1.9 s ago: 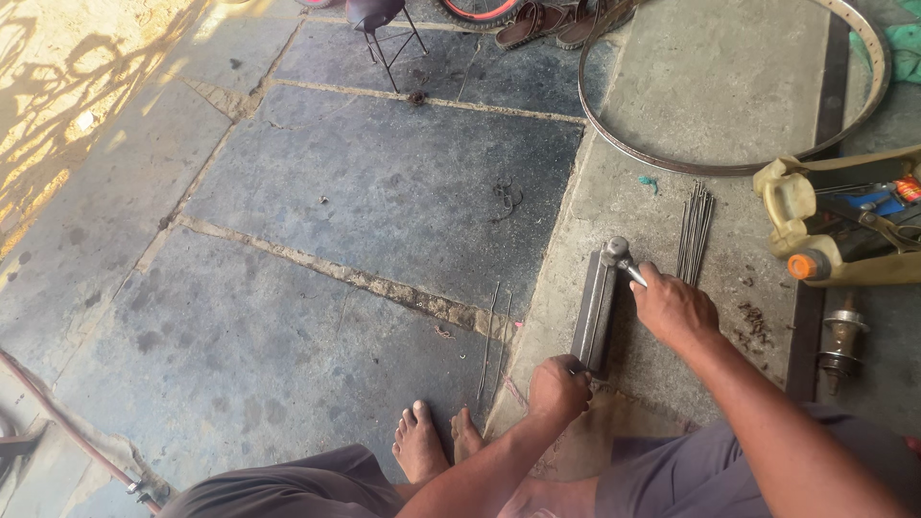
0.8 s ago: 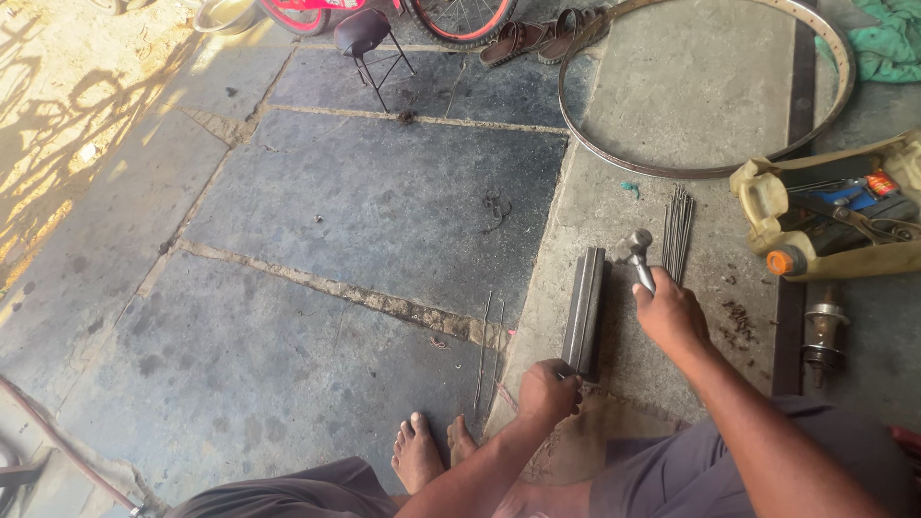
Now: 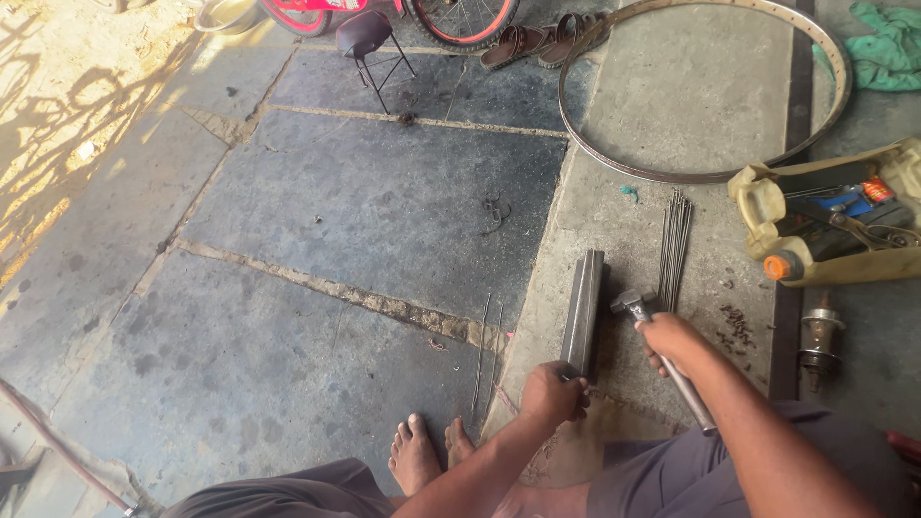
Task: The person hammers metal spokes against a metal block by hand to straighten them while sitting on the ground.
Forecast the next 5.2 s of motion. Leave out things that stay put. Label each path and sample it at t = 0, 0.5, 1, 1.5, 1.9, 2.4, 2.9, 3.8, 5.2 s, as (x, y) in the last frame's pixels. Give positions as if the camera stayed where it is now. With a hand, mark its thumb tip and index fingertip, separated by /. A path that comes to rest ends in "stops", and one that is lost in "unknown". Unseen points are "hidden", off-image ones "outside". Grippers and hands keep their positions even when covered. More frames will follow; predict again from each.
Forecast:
steel hammer: (661, 350) (656, 344) (651, 368) (651, 368) (651, 368) (651, 368) (661, 360) (639, 337) (650, 307)
thin metal spoke: (583, 314) (581, 296) (602, 327) (603, 325) (610, 337) (611, 321) (607, 311) stops
left hand: (585, 378)/(584, 383) (599, 356)/(587, 339) (314, 324)/(322, 325) (373, 499)/(373, 503) (448, 385)/(454, 379) (598, 399)/(606, 406) (600, 382)/(607, 387) (603, 383)/(606, 383) (606, 389)/(607, 400)
right hand: (640, 320)/(646, 331) (626, 292)/(620, 291) (619, 295)/(612, 284) (613, 307)/(606, 294) (616, 318)/(607, 305) (622, 318)/(607, 290) (654, 369)/(679, 358) (636, 340)/(652, 338) (647, 317)/(661, 317)

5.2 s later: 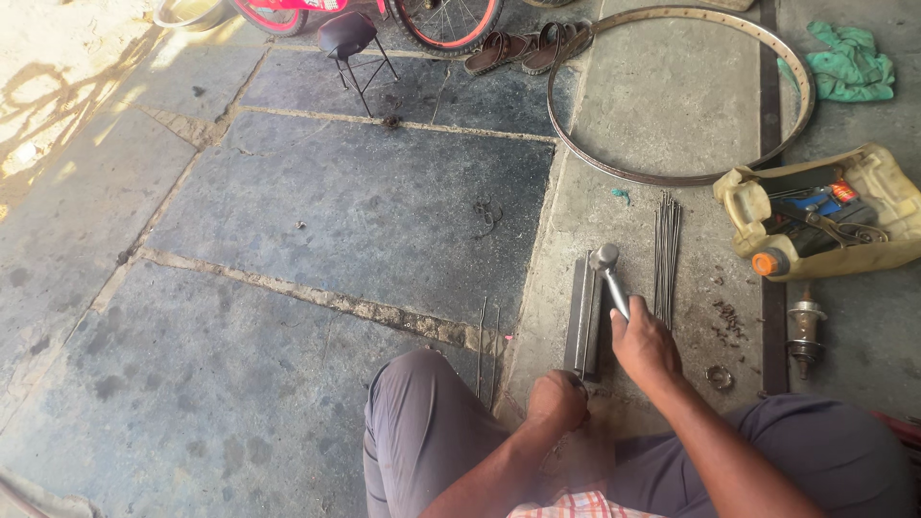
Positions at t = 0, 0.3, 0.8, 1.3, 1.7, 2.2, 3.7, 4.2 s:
steel hammer: (622, 305) (626, 298) (625, 303) (625, 318) (625, 340) (634, 410) (602, 408) (602, 408)
thin metal spoke: (583, 314) (583, 313) (584, 312) (585, 310) (586, 312) (581, 312) (682, 254) (681, 255)
left hand: (583, 387)/(583, 397) (582, 388)/(583, 399) (578, 385)/(582, 394) (580, 380)/(588, 381) (581, 378)/(586, 379) (583, 374)/(590, 373) (479, 355)/(469, 354) (493, 323)/(480, 323)
right hand: (617, 316)/(629, 315) (620, 309)/(633, 311) (617, 315)/(633, 316) (620, 329)/(634, 326) (620, 353)/(633, 353) (619, 390)/(629, 394) (658, 279)/(670, 280) (649, 281)/(660, 281)

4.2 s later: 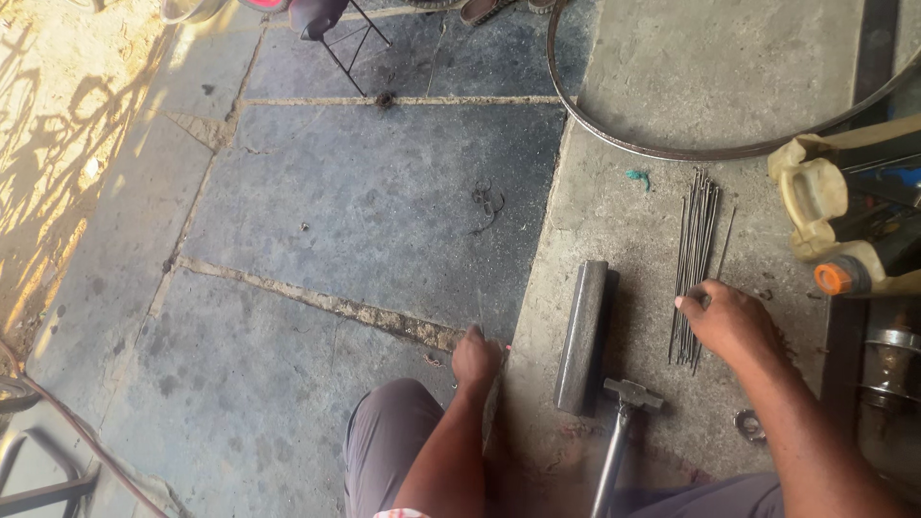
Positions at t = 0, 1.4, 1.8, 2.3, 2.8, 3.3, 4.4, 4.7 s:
steel hammer: (617, 436) (617, 436) (617, 436) (635, 438) (664, 355) (636, 337) (651, 333) (648, 347)
thin metal spoke: (717, 281) (710, 340) stops
bent metal spoke: (475, 353) (572, 398) (583, 405) (575, 363) (571, 359) stops
thin metal spoke: (491, 371) (530, 426) (505, 451) stops
left hand: (493, 339)/(481, 337) (561, 448)/(562, 454) (563, 483)/(568, 474) (570, 428)/(572, 428) (534, 404)/(545, 403) (524, 387)/(535, 384) (527, 391)/(536, 392) (529, 394)/(538, 396)
right hand: (678, 303)/(697, 300) (581, 350)/(578, 351) (596, 374)/(594, 378) (616, 426)/(637, 435) (646, 374)/(663, 365) (626, 362)/(640, 339) (634, 356)/(650, 340) (634, 366)/(651, 349)

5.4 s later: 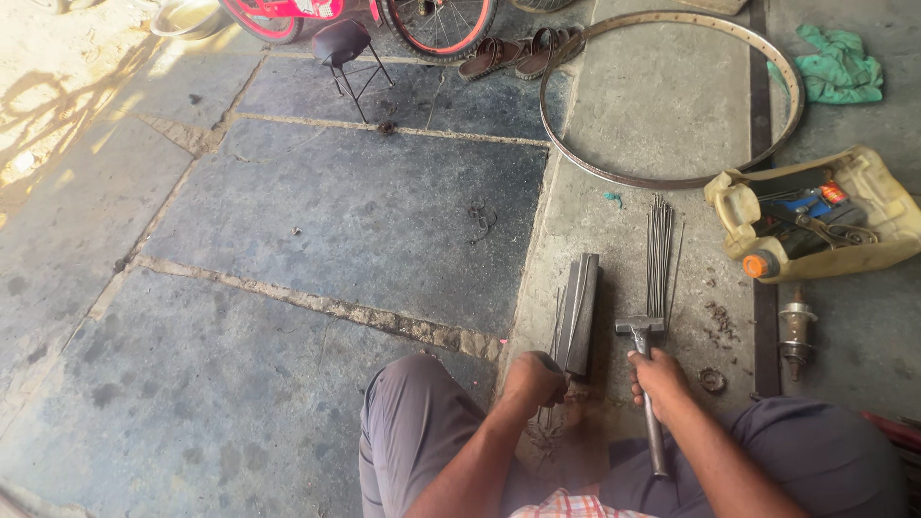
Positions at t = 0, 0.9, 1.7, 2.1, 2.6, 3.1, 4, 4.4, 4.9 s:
steel hammer: (648, 381) (612, 296) (633, 303) (640, 323) (641, 309) (616, 283) (614, 282) (640, 317) (633, 306)
left hand: (561, 382)/(560, 381) (571, 371)/(570, 377) stops
right hand: (630, 354)/(631, 361) (608, 303)/(617, 283) (623, 303)/(632, 299) (628, 318)/(638, 319) (630, 309)/(638, 306) (614, 295)/(622, 277) (613, 290)/(623, 265) (629, 313)/(638, 309) (622, 309)/(631, 299)

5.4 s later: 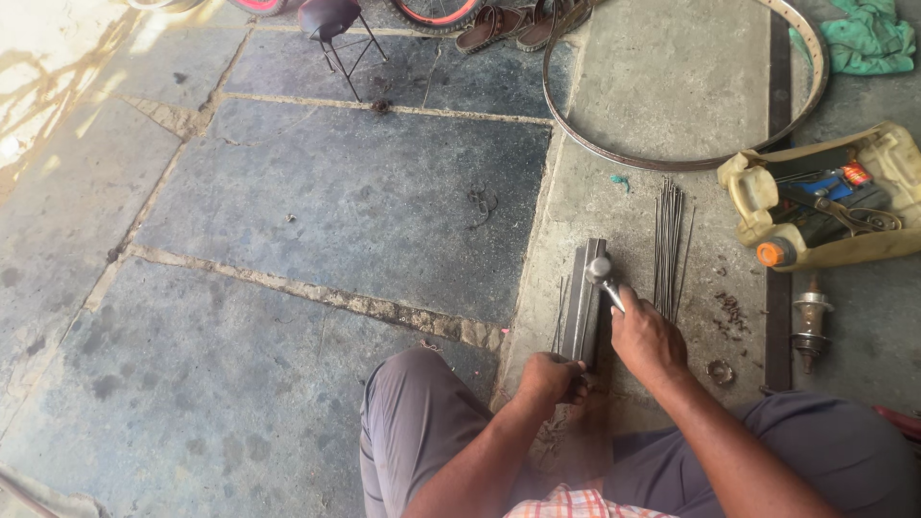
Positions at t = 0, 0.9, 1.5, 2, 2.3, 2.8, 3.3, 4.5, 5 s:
steel hammer: (616, 298) (648, 292) (641, 266) (623, 258) (622, 257) (630, 257) (625, 264) (647, 298) (649, 333)
right hand: (619, 310)/(626, 290) (639, 295)/(648, 289) (635, 276)/(642, 265) (620, 272)/(627, 260) (621, 273)/(629, 259) (625, 268)/(633, 256) (623, 277)/(631, 261) (638, 298)/(643, 297) (636, 321)/(644, 316)

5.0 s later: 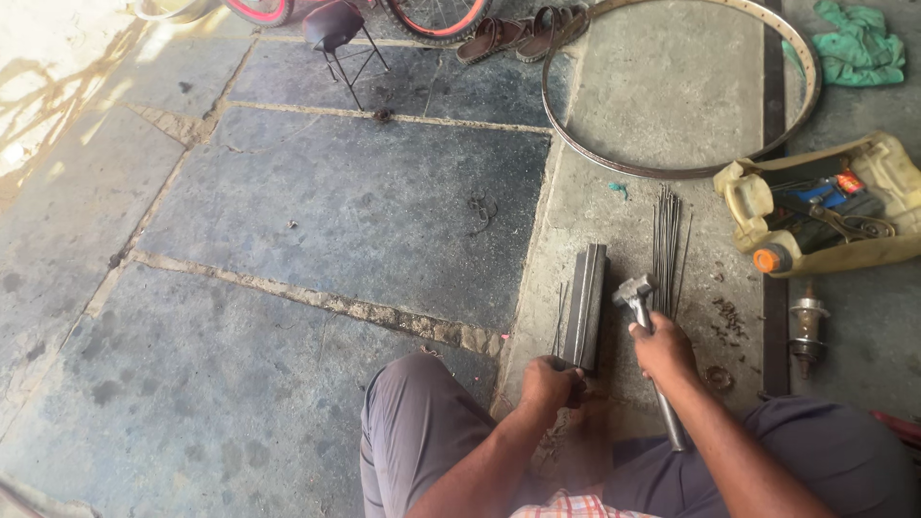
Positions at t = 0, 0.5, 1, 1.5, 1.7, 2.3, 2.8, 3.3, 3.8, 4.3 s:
steel hammer: (648, 338) (614, 328) (603, 360) (608, 373) (611, 374) (613, 370) (607, 364) (614, 349) (647, 337) (623, 287)
right hand: (634, 326)/(642, 321) (609, 338)/(620, 316) (601, 377)/(615, 347) (601, 387)/(615, 356) (604, 390)/(620, 357) (608, 391)/(620, 361) (603, 376)/(618, 345) (607, 356)/(618, 330) (630, 324)/(643, 304) (618, 297)/(627, 273)

